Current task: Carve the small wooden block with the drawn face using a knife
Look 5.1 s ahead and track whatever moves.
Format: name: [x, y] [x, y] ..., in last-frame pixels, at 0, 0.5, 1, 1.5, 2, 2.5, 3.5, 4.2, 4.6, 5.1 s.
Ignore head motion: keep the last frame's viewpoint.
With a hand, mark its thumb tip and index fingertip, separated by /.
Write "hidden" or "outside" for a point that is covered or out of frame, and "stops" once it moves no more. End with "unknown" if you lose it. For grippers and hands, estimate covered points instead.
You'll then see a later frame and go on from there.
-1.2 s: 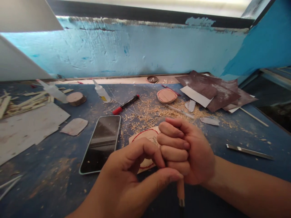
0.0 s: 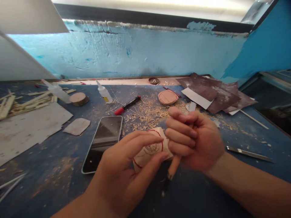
wooden block with drawn face in red circle: [151, 150] [151, 146] [146, 141] [143, 140] [143, 140] [142, 139] [148, 141] [151, 141] [159, 148] [150, 142]
wooden-handled carving knife: [174, 167] [179, 123] [179, 127] [166, 133] [165, 134] [164, 133] [165, 129] [160, 129] [160, 123] [165, 134]
left hand: [163, 156]/[164, 142] [152, 158]/[151, 122] [151, 154]/[139, 123] [154, 154]/[134, 123] [153, 152]/[133, 122] [150, 148]/[136, 124] [150, 153]/[140, 123] [149, 151]/[142, 123] [149, 157]/[151, 130] [148, 155]/[140, 124]
right hand: [182, 120]/[189, 121] [180, 109]/[179, 111] [176, 130]/[169, 130] [177, 140]/[161, 132] [179, 138]/[165, 142] [170, 134]/[162, 140] [170, 132]/[162, 128] [168, 133]/[159, 131] [168, 126]/[158, 121] [172, 134]/[164, 135]

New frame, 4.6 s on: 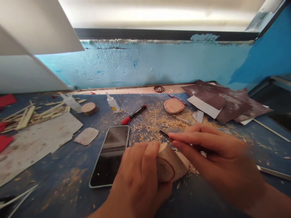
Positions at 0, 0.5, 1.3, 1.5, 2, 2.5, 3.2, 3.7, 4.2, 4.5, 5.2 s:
wooden block with drawn face in red circle: [169, 163] [159, 156] [169, 161] [162, 159] [162, 158] [172, 168] [163, 160] [175, 167] [150, 155] [150, 154] [157, 157]
wooden-handled carving knife: [170, 139] [176, 150] [166, 140] [177, 138] [174, 148] [168, 141] [175, 149] [171, 140] [183, 155] [180, 157] [171, 147]
left hand: [158, 172]/[160, 145] [156, 169]/[149, 137] [157, 172]/[160, 142] [157, 171]/[152, 140] [154, 169]/[151, 138] [158, 174]/[164, 149] [155, 174]/[154, 143] [157, 174]/[166, 149] [159, 167]/[142, 137] [158, 168]/[143, 138] [156, 170]/[147, 140]
right hand: [178, 143]/[169, 137] [183, 150]/[175, 151] [176, 144]/[168, 139] [180, 142]/[175, 140] [180, 150]/[173, 151] [170, 146]/[165, 144] [179, 152]/[175, 153] [176, 144]/[171, 142] [186, 157]/[184, 157] [183, 157]/[180, 159] [174, 149]/[172, 150]

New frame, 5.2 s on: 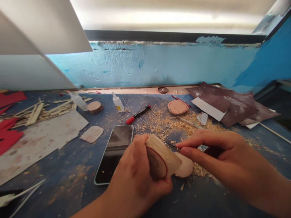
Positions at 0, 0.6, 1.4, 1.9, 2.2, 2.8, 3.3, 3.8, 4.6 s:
wooden-handled carving knife: [178, 148] [181, 153] [182, 142] [183, 156] [176, 152] [183, 156] [175, 148] [180, 153] [175, 150]
right hand: [180, 149]/[178, 150] [183, 154]/[180, 158] [184, 146]/[181, 146] [186, 154]/[181, 154] [179, 154]/[174, 155] [188, 157]/[182, 157] [179, 151]/[175, 152] [183, 154]/[179, 155] [179, 153]/[173, 153]

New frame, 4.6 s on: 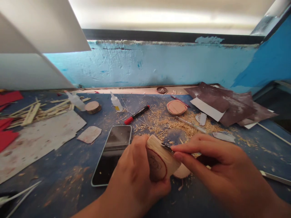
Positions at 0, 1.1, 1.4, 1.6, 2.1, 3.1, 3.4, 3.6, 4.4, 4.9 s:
wooden block with drawn face in red circle: [161, 159] [164, 160] [165, 167] [163, 163] [166, 163] [161, 162] [163, 161] [166, 162] [155, 156] [160, 157]
wooden-handled carving knife: [172, 151] [173, 152] [186, 135] [181, 153] [177, 155] [178, 153] [176, 151] [175, 148] [185, 157] [179, 158]
left hand: [158, 169]/[153, 140] [159, 174]/[158, 143] [159, 177]/[159, 150] [157, 176]/[155, 146] [157, 175]/[156, 144] [157, 176]/[154, 141] [158, 176]/[155, 143] [158, 177]/[157, 143] [157, 171]/[152, 141] [159, 171]/[155, 141]
right hand: [177, 154]/[171, 154] [175, 155]/[170, 156] [185, 139]/[182, 138] [182, 153]/[181, 155] [178, 155]/[175, 158] [181, 153]/[177, 156] [180, 155]/[174, 153] [177, 152]/[172, 151] [186, 160]/[182, 156] [184, 160]/[178, 162]

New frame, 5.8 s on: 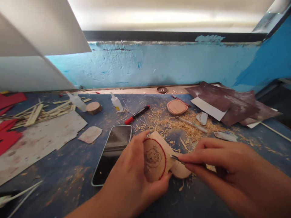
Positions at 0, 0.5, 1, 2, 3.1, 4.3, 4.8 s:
wooden block with drawn face in red circle: [157, 156] [169, 175] [170, 173] [172, 175] [172, 175] [173, 176] [177, 182]
wooden-handled carving knife: [182, 161] [196, 180] [191, 174] [196, 177] [183, 162] [192, 176] [187, 147]
left hand: [162, 170]/[151, 134] [177, 195]/[166, 151] [171, 186]/[166, 151] [173, 188]/[167, 152] [174, 189]/[168, 153] [173, 189]/[167, 155] [178, 194]/[170, 157]
right hand: [189, 164]/[185, 178] [216, 201]/[196, 190] [222, 209]/[195, 179] [225, 198]/[199, 185] [198, 180]/[179, 165] [211, 201]/[191, 183] [201, 169]/[184, 159]

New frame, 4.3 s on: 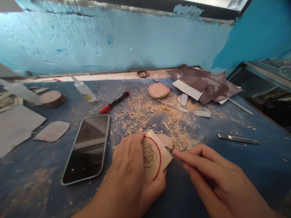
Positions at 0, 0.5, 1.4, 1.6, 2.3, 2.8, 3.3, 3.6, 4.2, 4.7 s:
wooden-handled carving knife: [172, 152] [165, 126] [176, 157] [174, 157] [178, 156] [177, 158] [174, 154] [167, 147] [167, 146] [163, 140]
right hand: [187, 168]/[170, 158] [178, 143]/[162, 137] [197, 177]/[178, 168] [193, 176]/[174, 162] [196, 166]/[175, 159] [199, 175]/[179, 168] [192, 173]/[174, 167] [182, 159]/[166, 157] [181, 154]/[165, 156] [174, 147]/[162, 151]

